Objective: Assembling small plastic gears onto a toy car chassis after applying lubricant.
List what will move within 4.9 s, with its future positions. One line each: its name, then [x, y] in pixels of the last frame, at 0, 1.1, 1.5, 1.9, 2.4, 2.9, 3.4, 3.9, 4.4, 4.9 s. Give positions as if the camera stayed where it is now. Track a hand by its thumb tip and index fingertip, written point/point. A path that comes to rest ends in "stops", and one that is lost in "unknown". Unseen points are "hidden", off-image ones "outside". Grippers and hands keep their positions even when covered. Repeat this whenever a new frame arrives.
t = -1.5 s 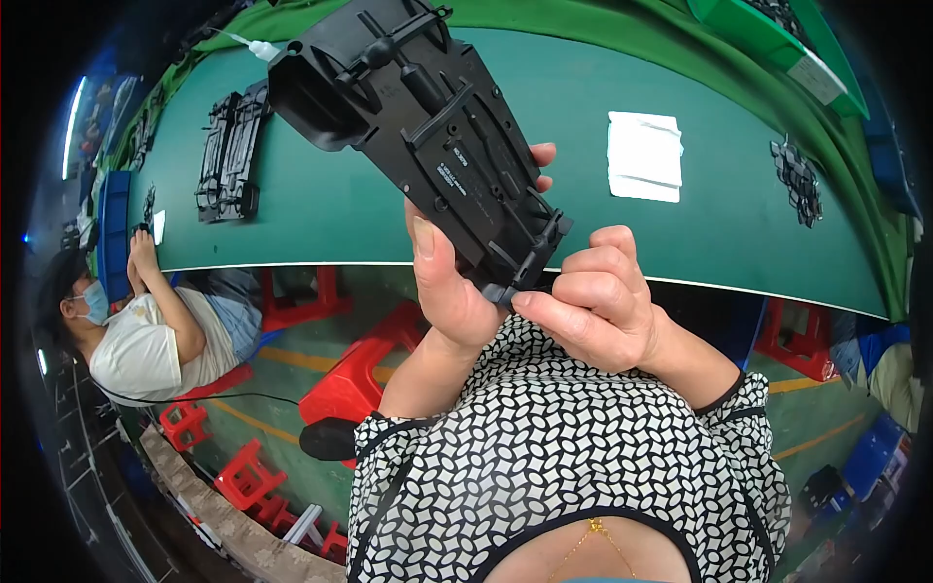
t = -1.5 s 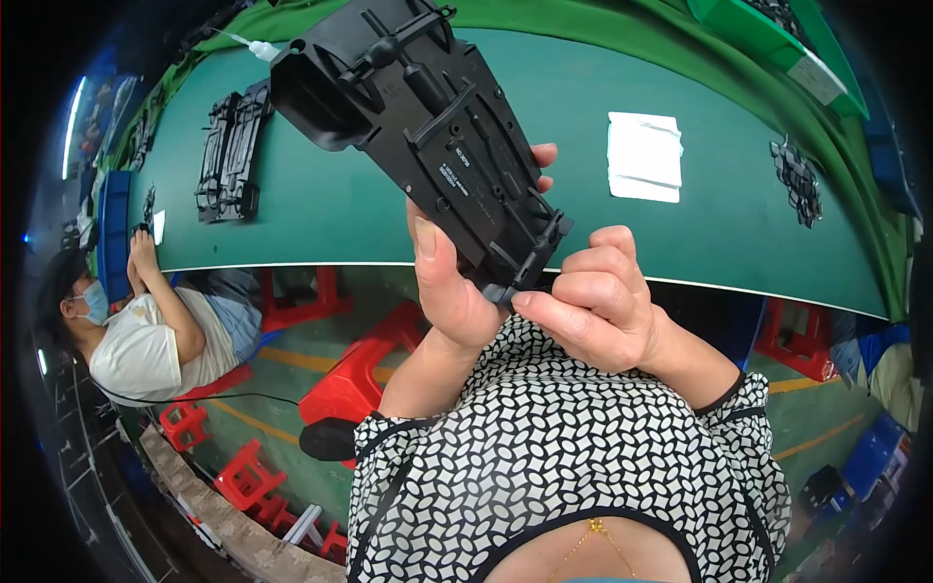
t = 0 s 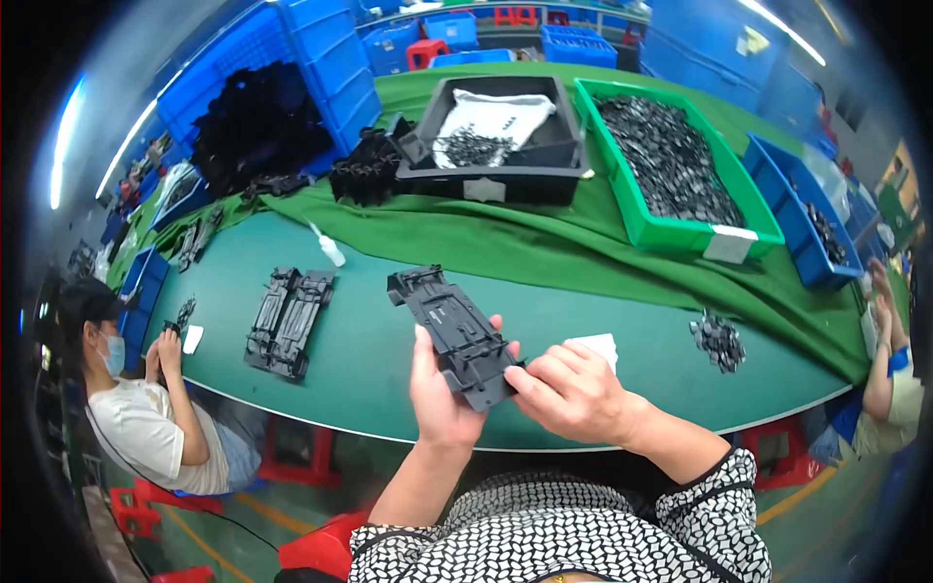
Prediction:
black toy car chassis: [456, 335] [389, 123] [388, 143] stops
black toy car chassis: [300, 324] [300, 324] [300, 324] [300, 324] [306, 316] [311, 323] [305, 331] [428, 401] [545, 458] [539, 379]
left hand: [419, 329]/[465, 306] [405, 128]/[395, 131] [357, 108]/[360, 117] [208, 270]/[218, 267] [299, 316]/[286, 303] [307, 323]/[293, 312] [300, 324]/[297, 321] [380, 408]/[382, 390] [484, 458]/[499, 442] [530, 467]/[532, 449]
right hand: [528, 392]/[517, 375] [643, 414]/[640, 402] [641, 408]/[639, 399] [649, 406]/[646, 398] [646, 411]/[643, 401] [643, 411]/[641, 403] [641, 409]/[637, 400] [602, 418]/[595, 402] [577, 466]/[572, 460] [624, 429]/[612, 426]

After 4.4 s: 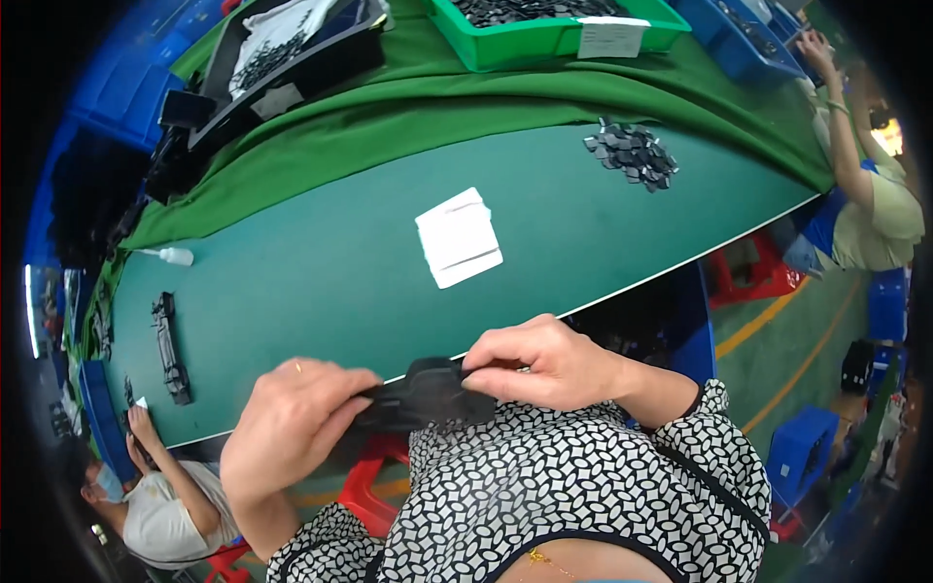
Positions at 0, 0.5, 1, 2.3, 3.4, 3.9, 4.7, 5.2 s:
black toy car chassis: [181, 127] [181, 127] [181, 127] [192, 122] [129, 144] [166, 195] [321, 189] [320, 200]
black toy car chassis: [423, 399] [400, 285] [323, 325] [284, 313] [283, 314] [276, 312] [260, 316] [266, 314]
left hand: [362, 421]/[369, 395] [412, 414]/[408, 389] [293, 369]/[351, 254] [279, 309]/[296, 262] [284, 308]/[300, 262] [277, 301]/[294, 256] [266, 306]/[277, 260] [265, 310]/[282, 263]
right hand: [479, 383]/[474, 376] [527, 312]/[512, 311] [457, 339]/[446, 339] [185, 144]/[188, 160] [139, 169]/[149, 184] [204, 124]/[157, 128] [412, 169]/[381, 162] [419, 188]/[390, 182]

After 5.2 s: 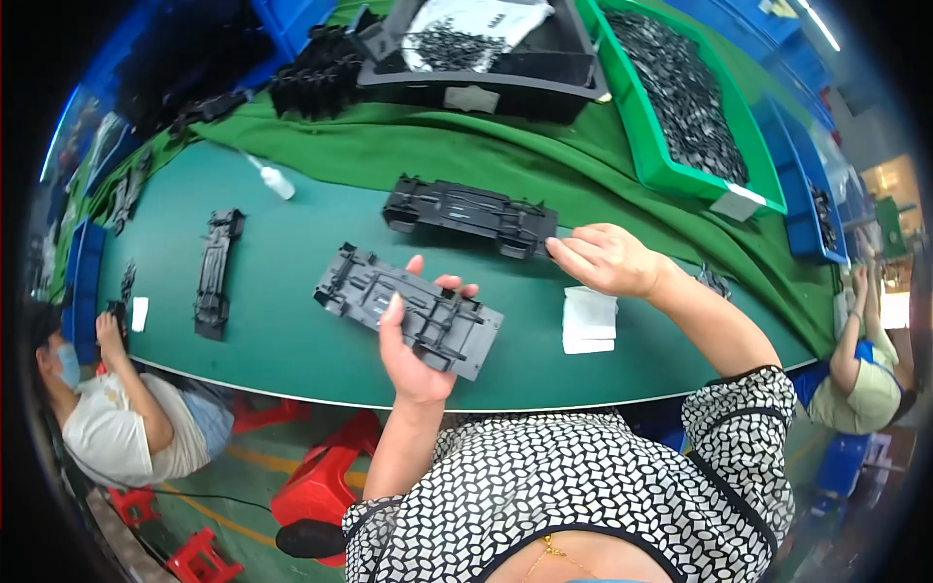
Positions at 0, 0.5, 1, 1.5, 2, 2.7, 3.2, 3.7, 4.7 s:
black toy car chassis: [469, 214] [471, 215] [456, 195] [280, 72] [323, 52] [331, 46] hidden hidden hidden
black toy car chassis: [408, 310] [418, 312] [415, 311] [415, 310] [414, 311] [408, 309] [407, 313] [429, 322] [445, 331]
left hand: [393, 300]/[422, 260] [405, 300]/[434, 262] [405, 298]/[433, 262] [408, 301]/[436, 265] [411, 304]/[440, 270] [402, 303]/[432, 267] [349, 303]/[414, 260] [372, 310]/[440, 263] [403, 323]/[449, 280]
right hand: [571, 259]/[557, 245] [576, 263]/[559, 247] [553, 243]/[552, 233] [347, 89]/[343, 102] [340, 68]/[337, 73] [336, 68]/[330, 74] [423, 107]/[406, 120] [730, 330]/[730, 322] [704, 316]/[712, 311]

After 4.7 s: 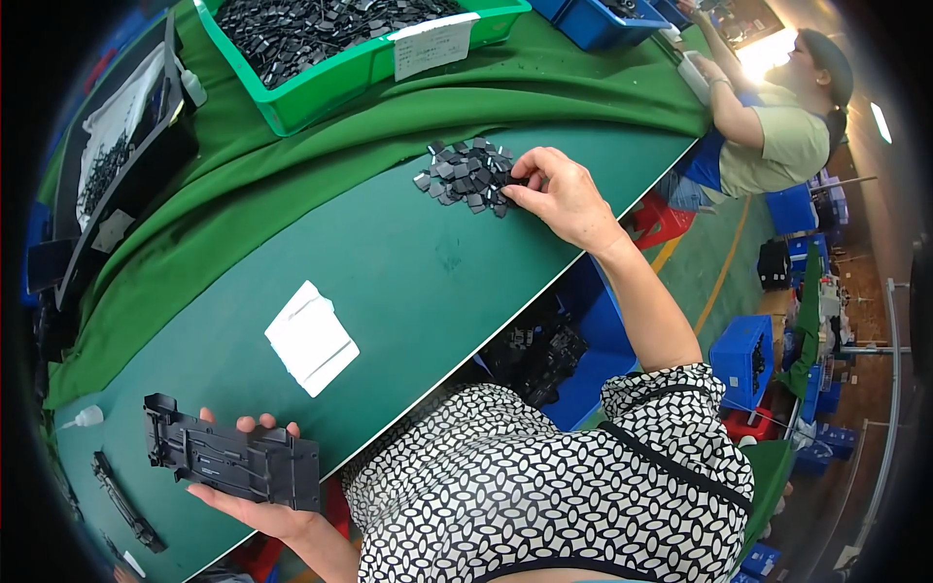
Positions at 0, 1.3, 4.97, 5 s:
small black plastic piece: [513, 182] [381, 289] [312, 353] [315, 368]
left hand: [197, 487]/[206, 407] [203, 489]/[220, 399] [206, 482]/[227, 414] [206, 481]/[227, 414]
right hand: [514, 191]/[522, 176] [391, 284]/[385, 280] [327, 354]/[318, 347] [331, 368]/[322, 358]

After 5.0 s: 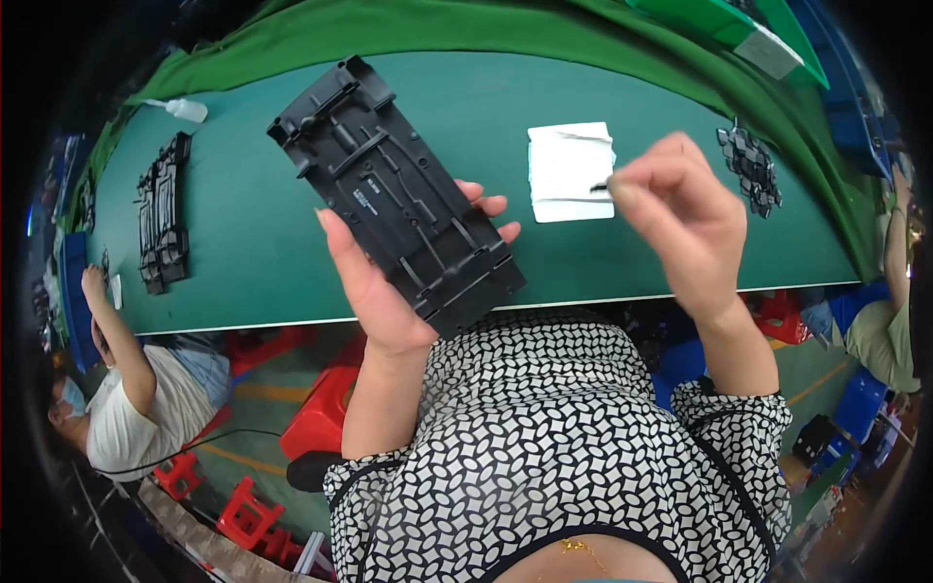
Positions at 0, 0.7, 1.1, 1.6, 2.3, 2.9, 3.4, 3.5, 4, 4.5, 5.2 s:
black toy car chassis: [397, 198] [393, 204] [393, 203] [398, 206] [370, 227] [414, 342] [436, 337] [429, 325] [403, 205] [404, 214] [412, 193]
small black plastic piece: [599, 187] [524, 276] [523, 273] [525, 272] [519, 270] [540, 284] [550, 279] [544, 283] hidden hidden hidden
small black plastic piece: hidden hidden hidden hidden hidden hidden hidden hidden hidden [752, 208] [590, 158]
left hand: [317, 218]/[434, 159] [305, 258]/[466, 191] [307, 262]/[473, 195] [310, 274]/[472, 198] [301, 308]/[458, 203] [362, 449]/[524, 270] [374, 446]/[541, 267] [371, 438]/[530, 262] [336, 227]/[406, 164] [338, 234]/[401, 168] [330, 229]/[450, 173]
right hand: [617, 199]/[618, 184] [554, 296]/[547, 290] [551, 293]/[548, 292] [550, 295]/[542, 292] [562, 296]/[559, 274] [554, 295]/[557, 317] [564, 293]/[563, 311] [555, 298]/[552, 307] [770, 223]/[772, 214] [754, 217]/[757, 216] [617, 162]/[616, 154]

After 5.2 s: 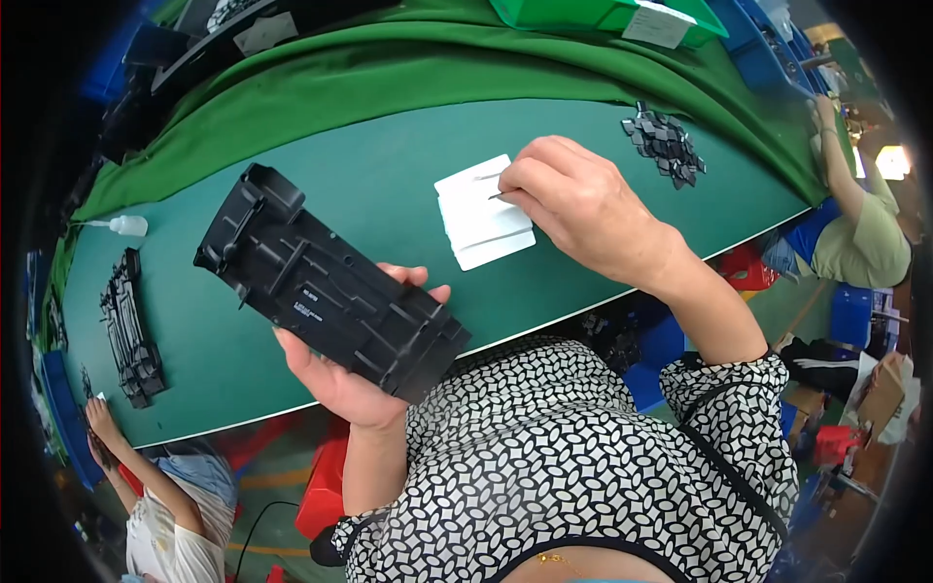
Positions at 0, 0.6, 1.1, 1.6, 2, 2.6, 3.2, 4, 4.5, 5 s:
black toy car chassis: [329, 286] [332, 279] [332, 278] [329, 281] [334, 277] [348, 283] [368, 279] [300, 311] [293, 335] [286, 321]
small black plastic piece: [496, 197] [491, 200] [487, 203] [486, 210] [502, 189] [451, 386] [450, 383] [461, 376] [446, 374] [435, 371]
left hand: [268, 337]/[359, 257] [277, 326]/[369, 248] [278, 322]/[372, 246] [278, 326]/[366, 246] [277, 321]/[368, 237] [288, 332]/[391, 236] [304, 337]/[411, 233] [313, 427]/[361, 238] [306, 447]/[340, 256] [299, 428]/[318, 254]
right hand: [525, 193]/[521, 185] [515, 214]/[520, 210] [515, 200]/[508, 194] [512, 209]/[509, 207] [532, 196]/[525, 186] [494, 392]/[465, 390] [486, 382]/[474, 390] [498, 379]/[492, 377] [453, 382]/[474, 399] [449, 381]/[459, 394]

